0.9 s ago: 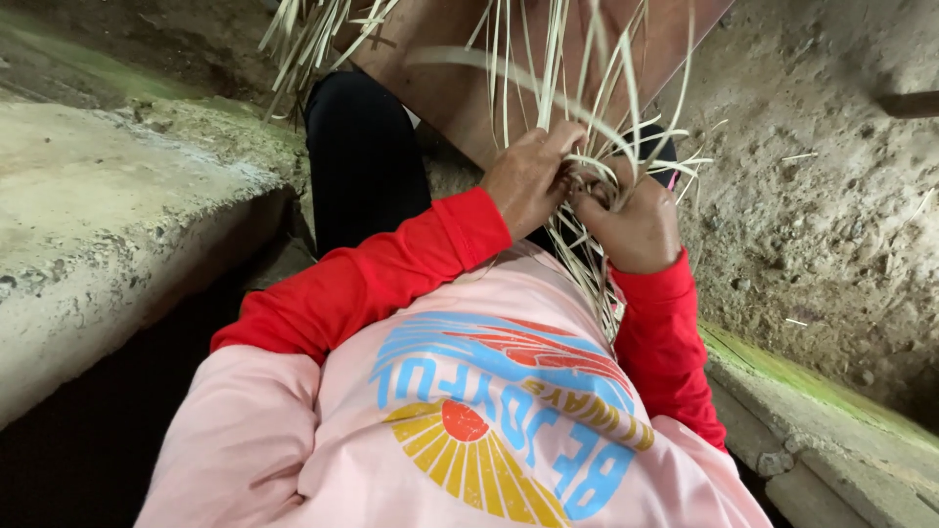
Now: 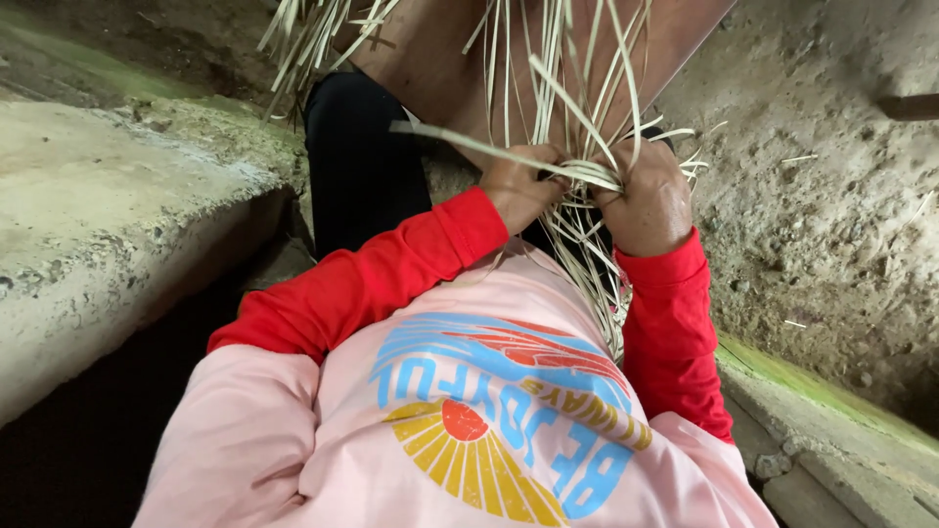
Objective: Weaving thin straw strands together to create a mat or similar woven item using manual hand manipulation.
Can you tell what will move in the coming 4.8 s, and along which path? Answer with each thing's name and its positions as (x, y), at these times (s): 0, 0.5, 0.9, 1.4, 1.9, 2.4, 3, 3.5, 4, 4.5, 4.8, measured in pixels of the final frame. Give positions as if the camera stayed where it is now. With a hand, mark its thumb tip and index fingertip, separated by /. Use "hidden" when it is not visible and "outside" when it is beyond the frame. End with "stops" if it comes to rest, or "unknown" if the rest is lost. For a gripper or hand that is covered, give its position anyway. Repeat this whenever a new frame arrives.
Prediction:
left hand: (572, 188)/(575, 173) (569, 186)/(576, 172) (569, 180)/(578, 173) (571, 178)/(577, 177) (566, 169)/(572, 165) (562, 153)/(558, 166) (575, 157)/(570, 151) (566, 153)/(570, 152) (567, 155)/(571, 154) (566, 160)/(571, 151) (570, 167)/(575, 153)
right hand: (593, 166)/(595, 166) (564, 182)/(594, 192) (579, 180)/(588, 170) (572, 182)/(585, 187) (569, 181)/(578, 180) (616, 234)/(625, 206) (594, 185)/(599, 179) (563, 193)/(559, 180) (603, 173)/(606, 162) (573, 194)/(570, 189) (592, 177)/(593, 171)

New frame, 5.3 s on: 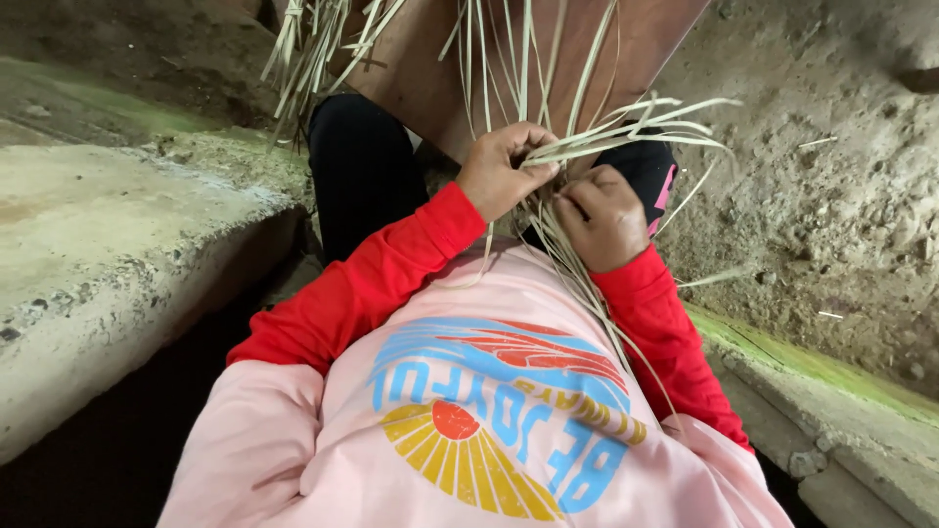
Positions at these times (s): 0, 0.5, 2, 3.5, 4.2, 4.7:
partly woven bunch of straw strands: (552, 167) (553, 165) (558, 177) (548, 162) (539, 144) (532, 140)
left hand: (554, 167)/(556, 151) (552, 151)/(558, 148) (551, 170)/(560, 169) (553, 141)/(549, 139) (546, 127)/(543, 118) (540, 120)/(535, 110)
right hand: (557, 196)/(559, 195) (555, 179)/(562, 171) (566, 175)/(563, 167) (579, 175)/(580, 158) (505, 194)/(535, 161) (521, 208)/(528, 210)

